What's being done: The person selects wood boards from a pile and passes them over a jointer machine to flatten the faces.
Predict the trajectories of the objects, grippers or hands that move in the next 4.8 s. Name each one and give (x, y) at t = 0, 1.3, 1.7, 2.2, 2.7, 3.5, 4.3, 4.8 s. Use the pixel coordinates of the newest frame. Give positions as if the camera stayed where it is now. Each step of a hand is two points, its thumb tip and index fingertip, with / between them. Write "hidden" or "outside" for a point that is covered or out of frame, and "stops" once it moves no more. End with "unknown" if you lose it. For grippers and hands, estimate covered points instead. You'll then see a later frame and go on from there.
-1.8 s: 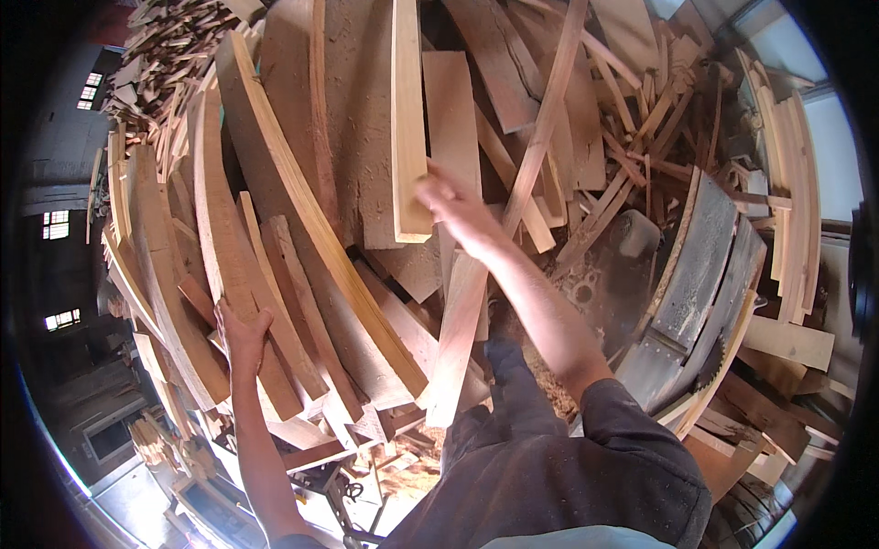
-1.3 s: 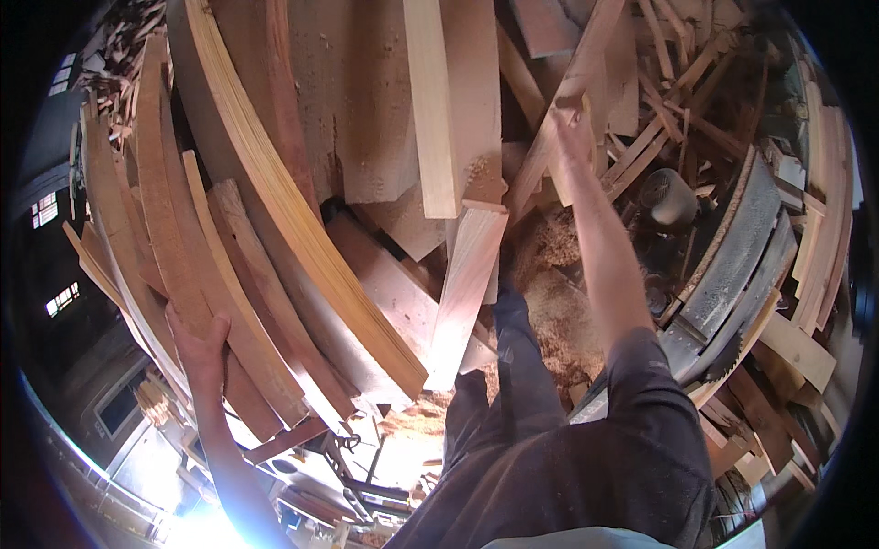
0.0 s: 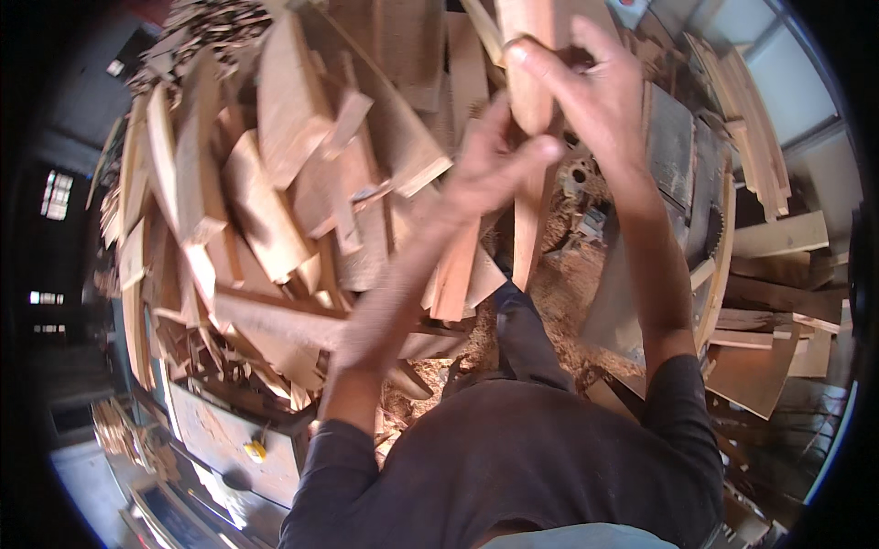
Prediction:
long rough reddish wood strip: (530, 82) (386, 286) (364, 318) outside outside (366, 363) (327, 296) (294, 275)
left hand: (544, 128)/(514, 89) (340, 255)/(385, 226) (450, 359)/(503, 356) (262, 464)/(344, 463) (248, 524)/(330, 513) (407, 368)/(458, 351) (449, 372)/(480, 362) (444, 374)/(473, 365)
right hand: (519, 50)/(532, 34) (623, 440)/(627, 416) (552, 429)/(550, 385) outside outside (550, 450)/(511, 446) (506, 421)/(507, 400) (491, 438)/(497, 414)

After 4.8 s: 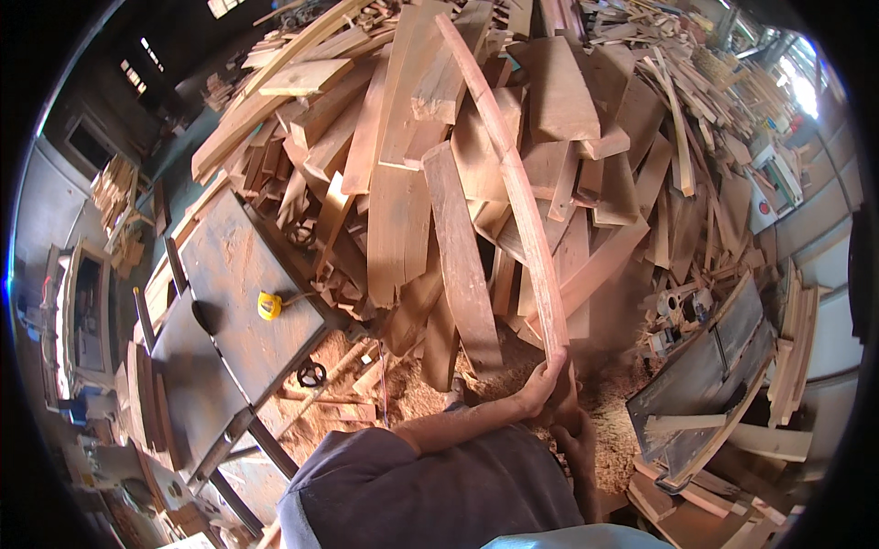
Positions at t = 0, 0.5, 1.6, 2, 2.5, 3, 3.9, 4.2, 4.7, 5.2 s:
long rough reddish wood strip: (521, 192) (518, 179) (480, 116) (500, 86) stops
thin flat dusty plank: (652, 176) (652, 176) (652, 176) (652, 176) (652, 176) (652, 176) (650, 185) (666, 183) (645, 183) (633, 192)
left hand: (559, 348)/(571, 361) (536, 249)/(540, 264) (497, 164)/(493, 174) (597, 152)/(571, 112) (598, 156)/(575, 118) (585, 158)/(574, 123) (577, 160)/(579, 123) (577, 159)/(578, 126) (578, 159)/(573, 125) (578, 158)/(580, 123)
right hand: (555, 427)/(564, 412) (540, 375)/(540, 357) (579, 388)/(581, 380) (588, 378)/(588, 370) (620, 349)/(616, 346) (633, 298)/(642, 303) (603, 275)/(596, 281) (620, 255)/(616, 264) (591, 248)/(604, 241) (580, 250)/(591, 247)

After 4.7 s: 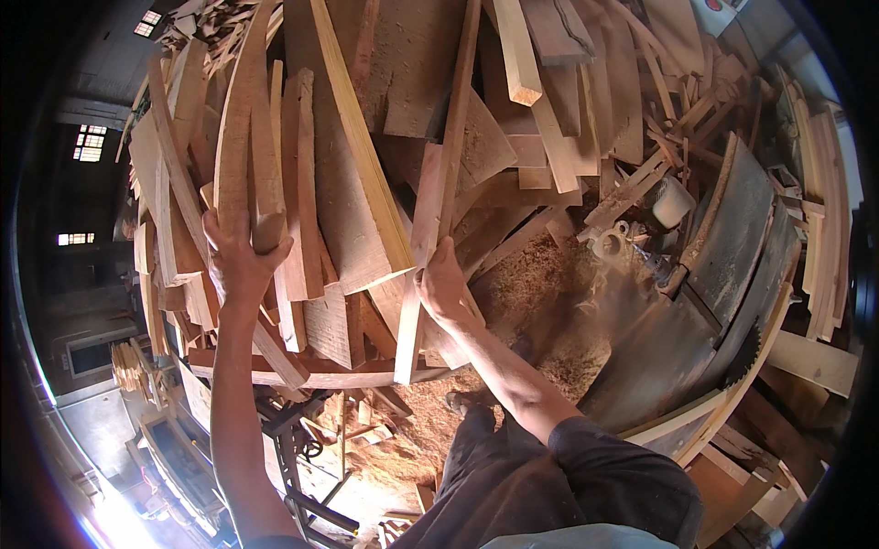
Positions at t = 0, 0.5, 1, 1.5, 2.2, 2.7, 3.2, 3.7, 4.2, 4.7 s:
thin flat dusty plank: (460, 117) (460, 132) (496, 155) (520, 159) (546, 169) (567, 117) (576, 86) (575, 101) (580, 82) (590, 50)
right hand: (429, 263)/(443, 243) (427, 261)/(442, 245) (494, 250)/(493, 252) (526, 229)/(523, 255) (546, 281)/(542, 298) (577, 182)/(572, 212) (605, 145)/(602, 148) (602, 166)/(598, 166) (585, 170)/(578, 172) (606, 122)/(607, 113)

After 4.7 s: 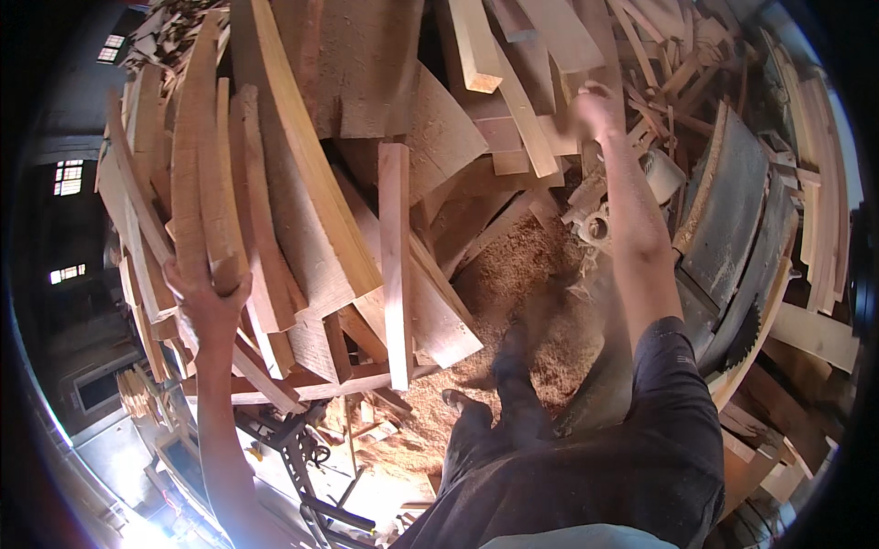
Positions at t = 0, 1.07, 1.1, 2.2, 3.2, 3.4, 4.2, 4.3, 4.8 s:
pale yellowish wood batten: (523, 113) (498, 223) (499, 237) (517, 439) (549, 516) (547, 511) hidden hidden hidden
thick brown rough-sawn plank: (195, 151) (186, 170) (182, 167) (176, 250) (193, 202) (208, 275) (187, 211) (192, 200) (193, 192)
left hand: (241, 275)/(196, 248) (247, 265)/(202, 243) (247, 264)/(202, 243) (264, 227)/(210, 194) (245, 178)/(196, 139) (258, 218)/(210, 170) (244, 245)/(196, 218) (248, 247)/(201, 222) (248, 262)/(197, 234)
right hand: (580, 97)/(580, 87) (520, 349)/(492, 344) (522, 368)/(490, 364) (523, 508)/(527, 476) outside outside (452, 378)/(459, 361) (418, 356)/(431, 336) (402, 305)/(418, 281)

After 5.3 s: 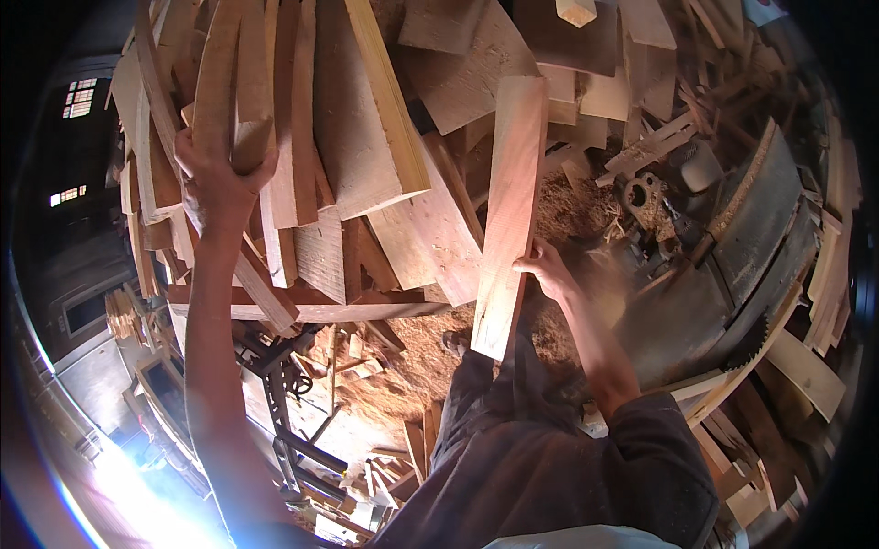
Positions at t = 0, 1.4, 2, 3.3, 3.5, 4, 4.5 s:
thick pinkish board: (511, 217) (502, 323) (304, 412) (418, 427) (419, 433) (393, 427) (397, 413)
thick brown rough-sawn plank: (220, 75) (123, 295) hidden hidden hidden hidden hidden
left hand: (269, 149)/(216, 117) (430, 374)/(412, 292) (306, 439)/(322, 425) (327, 366)/(335, 356) (318, 348)/(324, 335) (314, 333)/(311, 332) (320, 337)/(328, 332)
right hand: (516, 265)/(512, 241) (487, 416)/(496, 377) (413, 479)/(422, 447) (436, 469)/(447, 448) (428, 470)/(443, 452) (403, 467)/(419, 453) (414, 459)/(423, 446)

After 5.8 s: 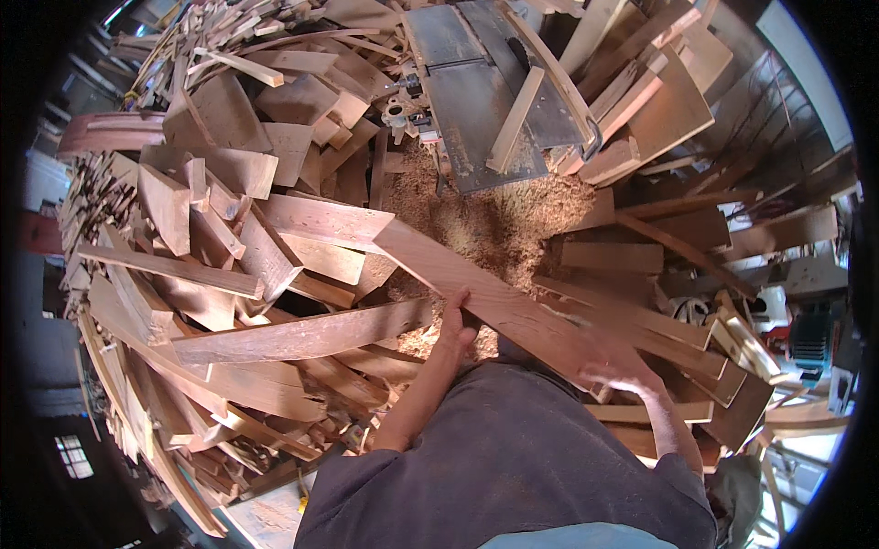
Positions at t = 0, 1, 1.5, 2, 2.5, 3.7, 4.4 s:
thick pinkish board: (492, 302) (387, 189) (390, 160) (437, 120) (456, 139) (414, 195) (399, 218)
short pale wood stick: (516, 119) (516, 119) (517, 115) (573, 129) (645, 190) (668, 131) (692, 125)
left hand: (467, 288)/(474, 283) (363, 184)/(375, 183) (330, 141)/(353, 140) (396, 83)/(415, 94) (406, 98)/(426, 108) (353, 171)/(370, 172) (331, 201)/(330, 201)
right hand: (581, 372)/(583, 331) (529, 176)/(529, 179) (494, 152)/(522, 154) (584, 180)/(577, 182) (622, 238)/(628, 242) (644, 180)/(648, 187) (659, 125)/(672, 137)

